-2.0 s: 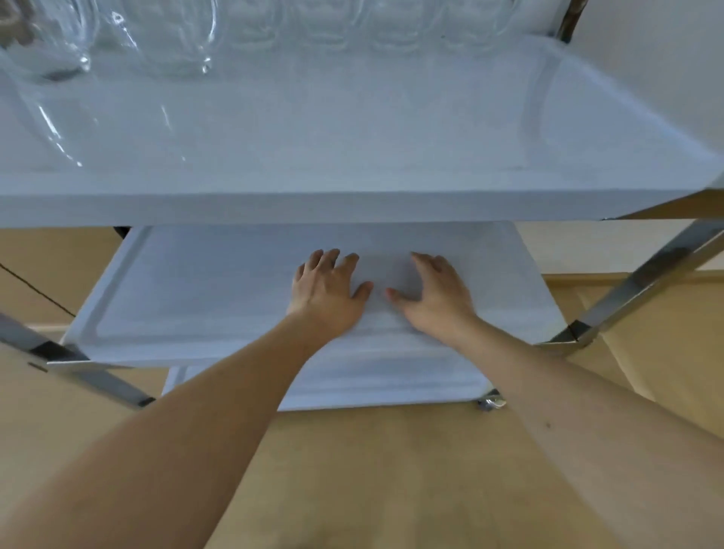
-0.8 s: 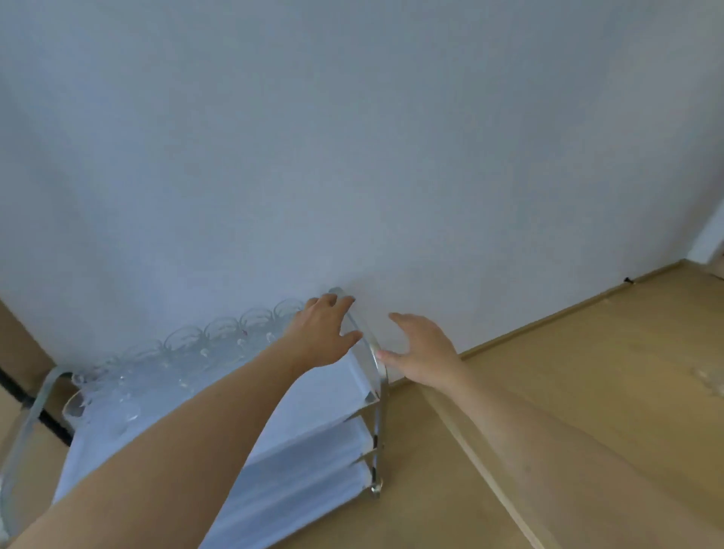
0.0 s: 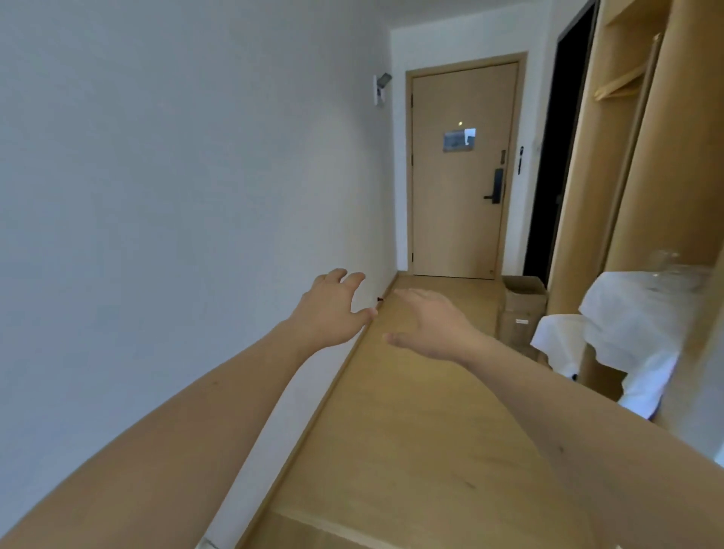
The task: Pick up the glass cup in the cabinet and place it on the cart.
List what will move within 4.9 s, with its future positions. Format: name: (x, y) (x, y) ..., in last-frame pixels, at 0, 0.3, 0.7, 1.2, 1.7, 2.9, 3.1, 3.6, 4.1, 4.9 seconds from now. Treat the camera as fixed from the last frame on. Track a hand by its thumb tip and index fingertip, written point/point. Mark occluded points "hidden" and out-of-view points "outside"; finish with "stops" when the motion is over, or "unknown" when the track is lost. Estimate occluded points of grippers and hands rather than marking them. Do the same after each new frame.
left hand: (374, 307)/(360, 271) (429, 282)/(419, 251) (462, 262)/(454, 240) (486, 252)/(484, 234) (504, 236)/(508, 223) (613, 245)/(626, 235) (626, 248)/(641, 238) (647, 262)/(672, 249) (645, 266)/(670, 256) (642, 267)/(664, 257)
right hand: (384, 334)/(397, 287) (434, 302)/(447, 264) (464, 274)/(475, 246) (488, 264)/(499, 245) (500, 249)/(522, 237) (610, 257)/(640, 247) (623, 256)/(656, 248) (644, 260)/(673, 259) (648, 275)/(677, 274) (652, 281)/(672, 272)

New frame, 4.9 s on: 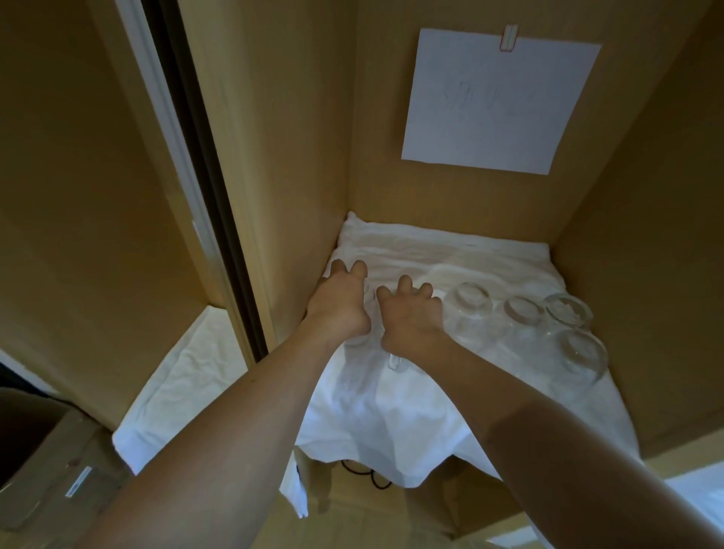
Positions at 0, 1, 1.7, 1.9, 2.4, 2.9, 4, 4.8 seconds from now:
tall clear glass tumbler: (358, 317) (404, 289) (495, 298) (490, 297) (701, 484) outside hidden hidden
dimpled glass mug with handle: (404, 337) (525, 353) (657, 397) (665, 426) outside hidden hidden hidden
left hand: (357, 324)/(362, 282) (441, 295)/(387, 301) (613, 377)/(504, 297) (589, 382)/(500, 300) outside unknown
right hand: (392, 337)/(388, 299) (544, 365)/(549, 344) outside/(623, 366) (689, 435)/(625, 395) outside unknown

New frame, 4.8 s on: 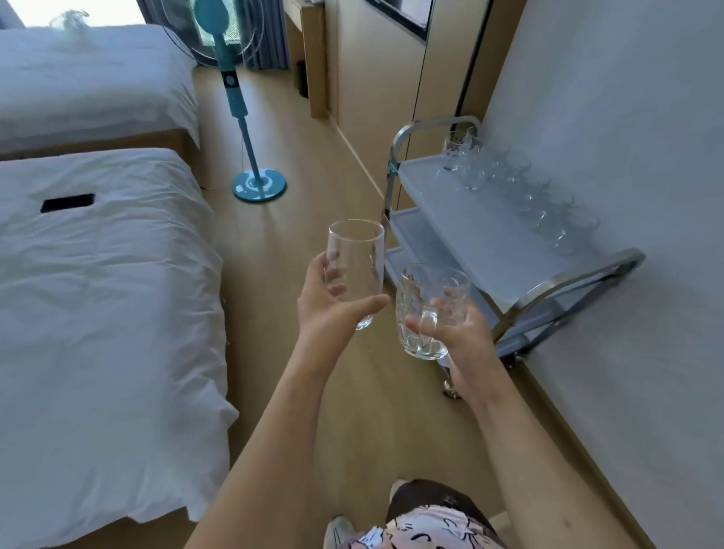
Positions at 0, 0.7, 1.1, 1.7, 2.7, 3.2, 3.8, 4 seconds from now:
tall clear glass tumbler: (355, 273) (368, 167) (392, 141) (424, 125) (464, 156) stops
dimpled glass mug with handle: (432, 311) (419, 192) (433, 173) (449, 151) (493, 189) (489, 195) (494, 190) (495, 188)
left hand: (390, 298)/(340, 249) (389, 185)/(359, 152) (409, 157)/(387, 129) (431, 136)/(424, 118) (468, 164)/(464, 151) stops
right hand: (405, 326)/(429, 288) (400, 194)/(412, 182) (416, 172)/(427, 164) (430, 144)/(452, 152) (494, 184)/(495, 188) (487, 201)/(500, 186) (482, 195)/(513, 180) (485, 193)/(514, 180)

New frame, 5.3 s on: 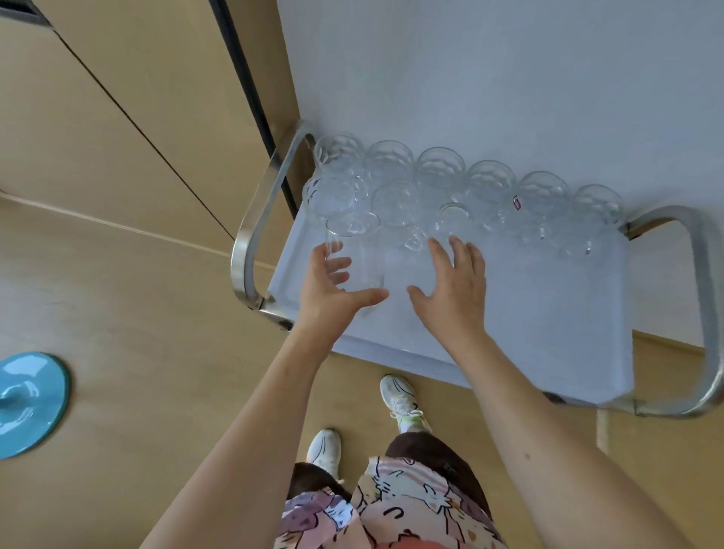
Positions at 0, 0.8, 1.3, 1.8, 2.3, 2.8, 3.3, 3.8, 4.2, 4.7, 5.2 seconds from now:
tall clear glass tumbler: (354, 260) (331, 412) (394, 440) (400, 406) (417, 381) (449, 380) (478, 356) (495, 319) (502, 291) (501, 290) (493, 316)
left hand: (389, 289)/(342, 243) (367, 412)/(332, 360) (407, 434)/(382, 390) (410, 385)/(394, 348) (428, 360)/(415, 328) (452, 362)/(445, 323) (449, 325)/(447, 304) (446, 326)/(440, 312) stops
right hand: (411, 286)/(435, 241) (395, 406)/(417, 365) (417, 415)/(434, 385) (419, 371)/(437, 349) (403, 360)/(441, 332) (436, 352)/(469, 333) (466, 332)/(503, 320) (484, 297)/(519, 289) (488, 274)/(527, 264) (487, 277)/(522, 270) (479, 307)/(515, 294)

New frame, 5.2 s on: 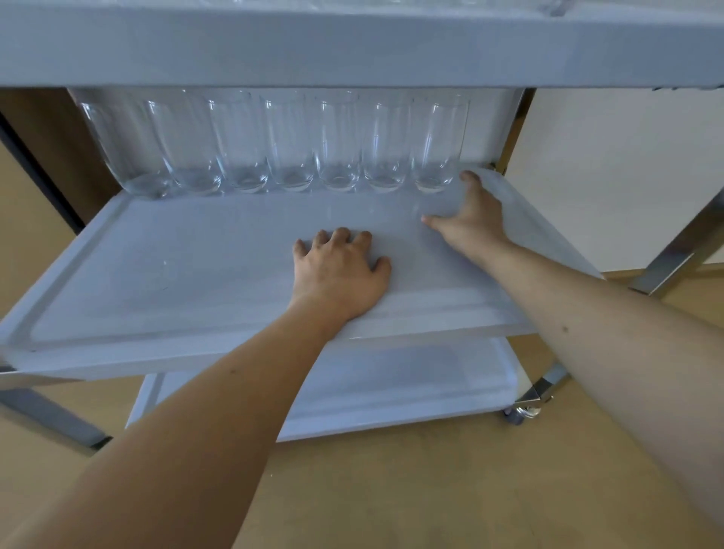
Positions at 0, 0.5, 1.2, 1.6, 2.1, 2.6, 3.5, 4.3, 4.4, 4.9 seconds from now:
right hand: (421, 217)/(463, 176) (447, 276)/(467, 238) unknown

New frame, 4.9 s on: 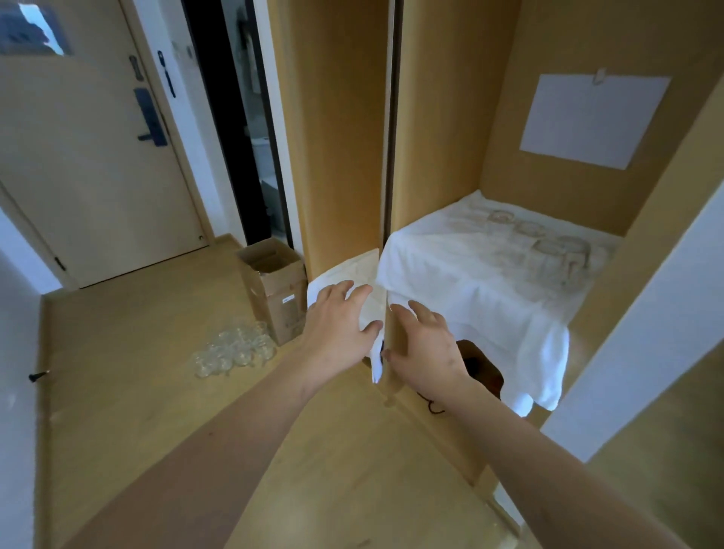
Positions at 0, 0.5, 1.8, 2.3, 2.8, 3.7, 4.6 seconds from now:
tall clear glass tumbler: (499, 226) (499, 226) (499, 226) (501, 237) (508, 182) (488, 122) (495, 155)
tall clear glass tumbler: (526, 238) (526, 238) (526, 238) (528, 244) (554, 191) (552, 141) (545, 204)
left hand: (379, 319)/(366, 284) (423, 291)/(418, 260) (505, 234)/(513, 205) (497, 244)/(524, 225) (507, 196)/(521, 172) (500, 128)/(476, 120) (501, 177)/(512, 140)
right hand: (389, 349)/(396, 306) (427, 321)/(445, 284) (503, 231)/(525, 214) (511, 250)/(522, 228) (530, 198)/(566, 178) (524, 152)/(582, 149) (498, 196)/(578, 205)

